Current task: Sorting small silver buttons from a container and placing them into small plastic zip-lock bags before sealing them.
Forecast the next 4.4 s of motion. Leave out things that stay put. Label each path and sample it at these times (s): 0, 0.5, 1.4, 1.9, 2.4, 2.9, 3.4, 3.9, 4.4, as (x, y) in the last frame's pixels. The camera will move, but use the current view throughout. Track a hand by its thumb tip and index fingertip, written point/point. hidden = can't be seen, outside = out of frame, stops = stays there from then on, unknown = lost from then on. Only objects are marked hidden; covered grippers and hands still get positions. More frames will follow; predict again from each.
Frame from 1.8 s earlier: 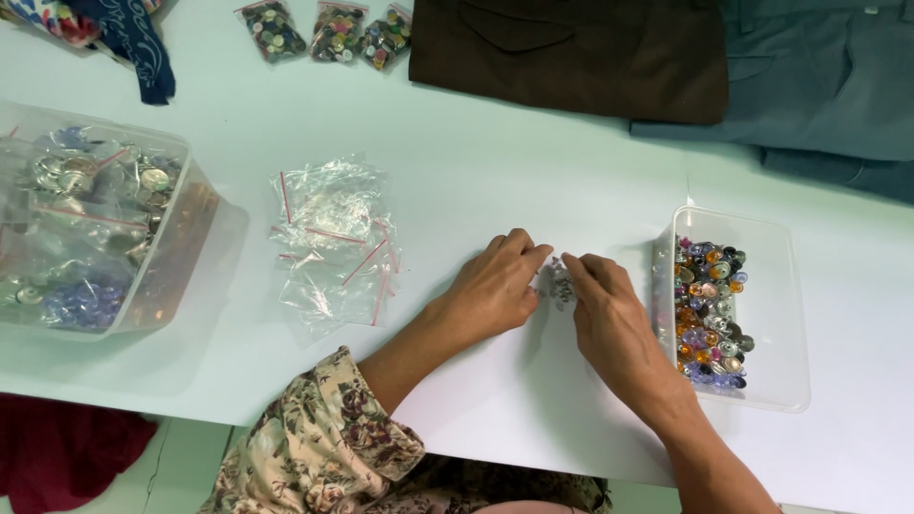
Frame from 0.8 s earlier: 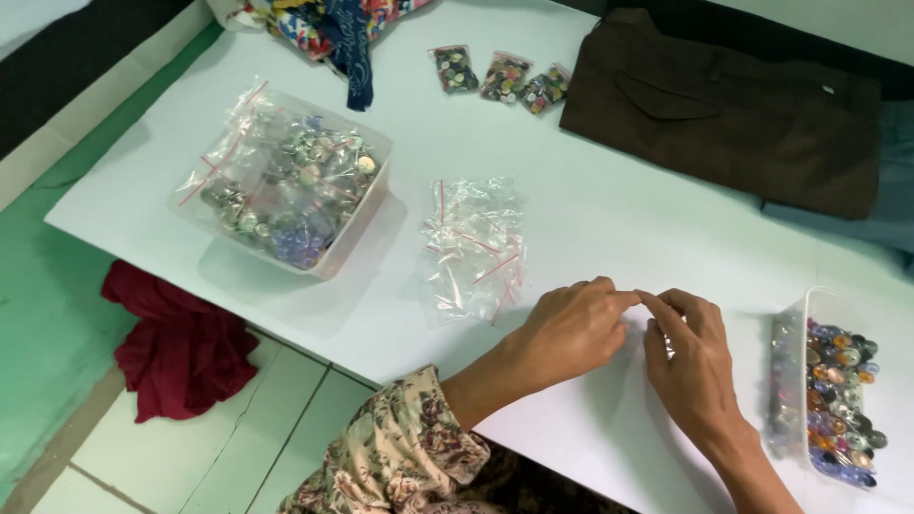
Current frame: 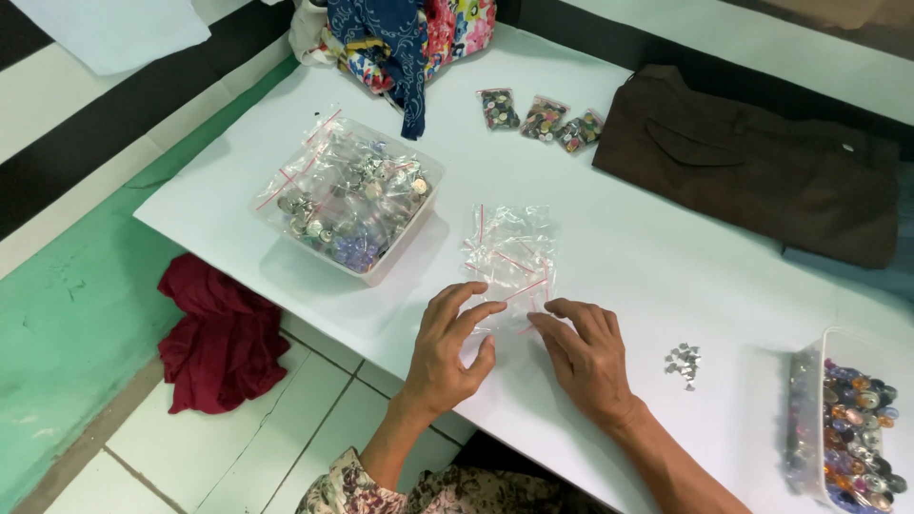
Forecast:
small clear zip-lock bag: (510, 320) (582, 316) (704, 303) (682, 313) (679, 311) (670, 304) (665, 307) stops
left hand: (493, 335)/(505, 305) (584, 316)/(584, 314) (706, 341)/(726, 266) (695, 351)/(711, 289) (701, 337)/(703, 295) (681, 336)/(686, 284) (678, 337)/(683, 287) (679, 336)/(681, 288) (676, 343)/(677, 294)
right hand: (546, 328)/(533, 320) (625, 327)/(623, 311) (716, 317)/(715, 319) (687, 324)/(692, 327) (683, 326)/(685, 302) (716, 332)/(719, 328) (690, 337)/(689, 335) (700, 339)/(693, 333) (701, 336)/(697, 328)

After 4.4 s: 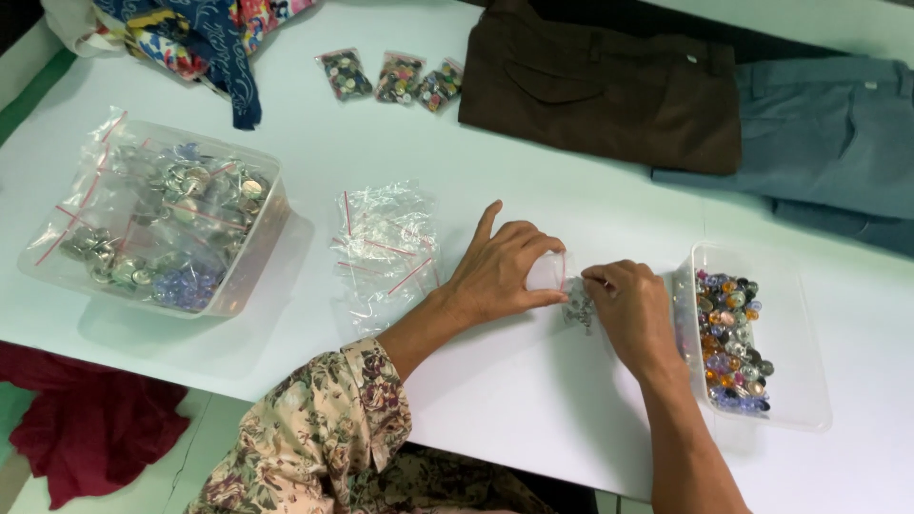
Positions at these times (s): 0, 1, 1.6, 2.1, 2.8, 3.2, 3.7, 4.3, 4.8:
small clear zip-lock bag: (547, 271) (551, 277) (554, 267) (553, 270) (553, 274) (554, 275) (554, 273) (544, 248) (550, 262)
bunch of small silver buttons: (577, 307) (577, 307) (577, 307) (577, 307) (581, 302) (580, 286) (580, 281) (572, 293) (572, 298)
left hand: (566, 299)/(558, 249) (572, 303)/(566, 256) (577, 293)/(568, 247) (573, 298)/(570, 248) (572, 301)/(570, 250) (574, 302)/(570, 253) (574, 301)/(569, 251) (565, 275)/(559, 223) (568, 289)/(565, 239)
right hand: (590, 283)/(586, 276) (604, 268)/(601, 260) (606, 282)/(598, 267) (591, 284)/(589, 280) (584, 286)/(587, 281) (594, 280)/(590, 270) (591, 278)/(587, 262) (575, 289)/(574, 273) (580, 294)/(577, 288)

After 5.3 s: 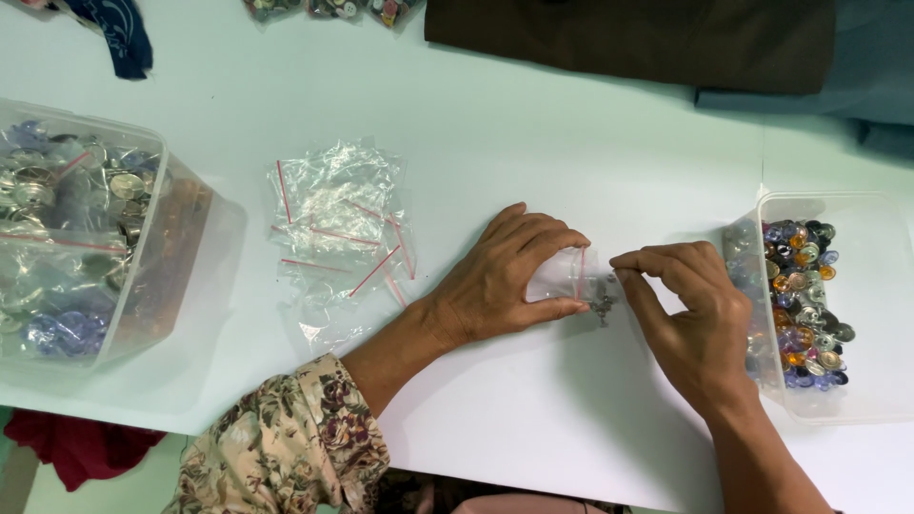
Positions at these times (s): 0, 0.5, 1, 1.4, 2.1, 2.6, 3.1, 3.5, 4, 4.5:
right hand: (626, 267)/(618, 264) (615, 289)/(616, 279) (603, 289)/(601, 284) (615, 283)/(612, 282) (622, 316)/(604, 272) (617, 301)/(613, 290) (624, 289)/(619, 285) (612, 290)/(608, 278) (617, 317)/(604, 284) (614, 304)/(610, 294)

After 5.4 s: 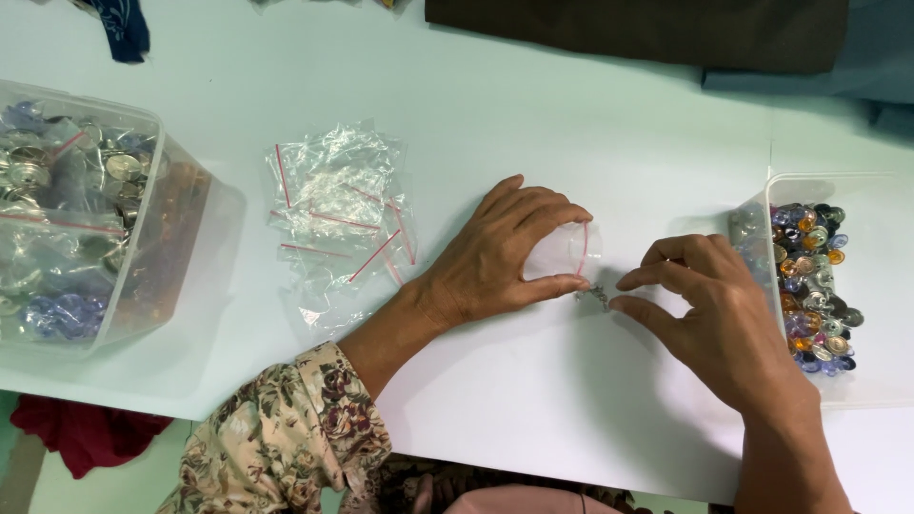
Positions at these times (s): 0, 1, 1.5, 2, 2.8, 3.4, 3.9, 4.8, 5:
small clear zip-lock bag: (561, 250) (571, 280) (554, 238) (560, 251) (562, 249) (560, 239) (557, 242) (550, 236) (551, 236)
left hand: (586, 289)/(583, 220) (596, 315)/(600, 252) (583, 274)/(580, 207) (586, 290)/(584, 221) (587, 287)/(585, 219) (586, 279)/(584, 205) (585, 282)/(583, 209) (580, 275)/(576, 205) (577, 273)/(577, 206)
right hand: (618, 307)/(624, 284) (617, 289)/(625, 275) (604, 301)/(602, 268) (603, 299)/(608, 285) (625, 278)/(628, 265) (604, 290)/(601, 276) (594, 292)/(589, 280) (594, 317)/(584, 270) (594, 305)/(578, 278)

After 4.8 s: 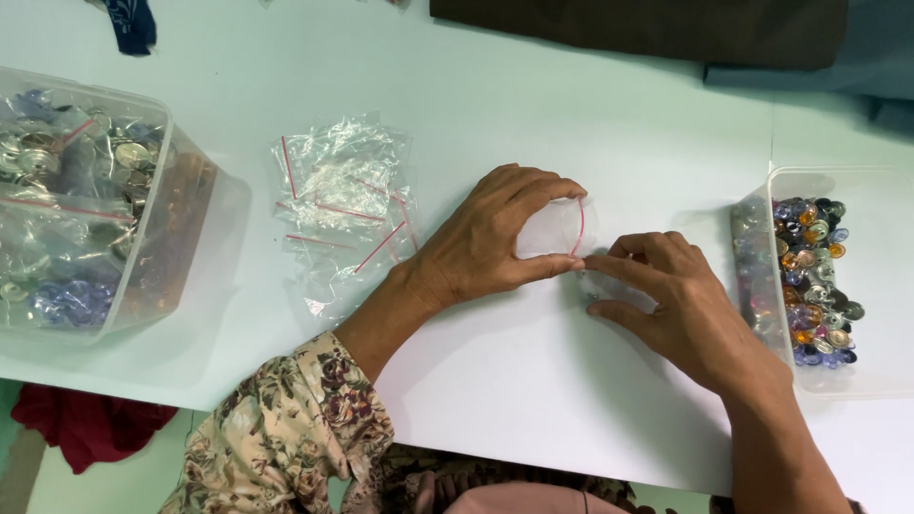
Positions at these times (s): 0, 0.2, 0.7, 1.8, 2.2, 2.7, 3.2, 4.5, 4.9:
small clear zip-lock bag: (554, 228) (555, 229) (558, 237) (592, 261) (606, 250) (629, 224) (623, 220) (638, 230) (631, 223)
bunch of small silver buttons: hidden hidden hidden (546, 293) (568, 258) (597, 258) stops
left hand: (583, 268)/(580, 198) (581, 266)/(581, 199) (582, 276)/(584, 203) (589, 254)/(632, 229) (556, 193)/(601, 181) (565, 251)/(590, 209) (591, 263)/(576, 261) stops
right hand: (597, 311)/(587, 264) (596, 299)/(581, 273) (598, 276)/(602, 266) (606, 294)/(612, 234) (611, 272)/(621, 258) (623, 246)/(621, 243) (601, 276)/(609, 244) (619, 254)/(611, 253) (607, 271)/(607, 247)

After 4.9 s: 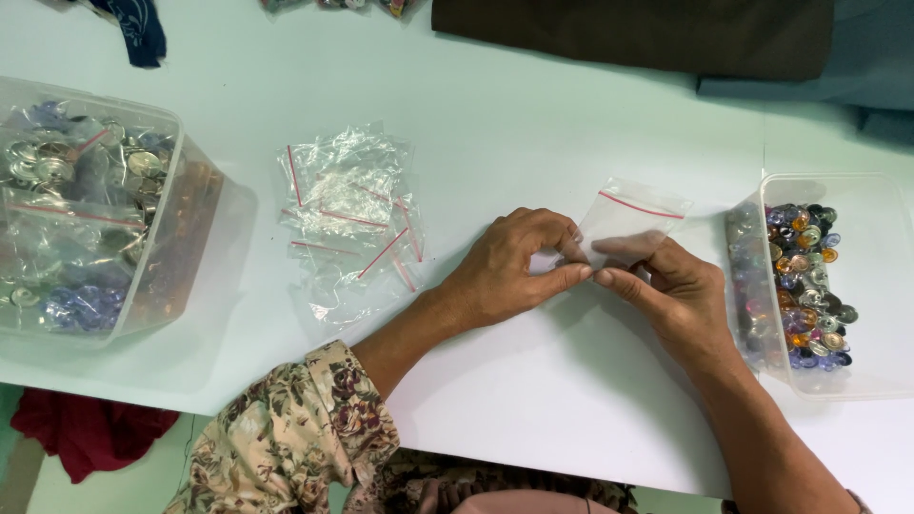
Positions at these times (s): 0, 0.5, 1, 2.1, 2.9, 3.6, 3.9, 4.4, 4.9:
small clear zip-lock bag: (624, 228) (615, 227) (609, 236) (607, 282) (620, 254) (614, 256) (610, 248) (610, 253) (614, 259)
bunch of small silver buttons: (596, 267) (593, 270) hidden (575, 296) hidden hidden hidden hidden hidden
left hand: (589, 268)/(571, 266) (577, 250)/(574, 256) (587, 267)/(580, 261) (589, 304)/(567, 300) (597, 283)/(588, 276) (594, 259)/(587, 250) (590, 253)/(585, 245) (593, 258)/(585, 249) (593, 266)/(590, 257)
right hand: (601, 275)/(601, 252) (616, 261)/(612, 246) (598, 274)/(600, 260) (618, 276)/(621, 257) (608, 274)/(612, 258) (577, 285)/(576, 275) (578, 296)/(579, 284) (581, 293)/(581, 284) (604, 277)/(602, 275)

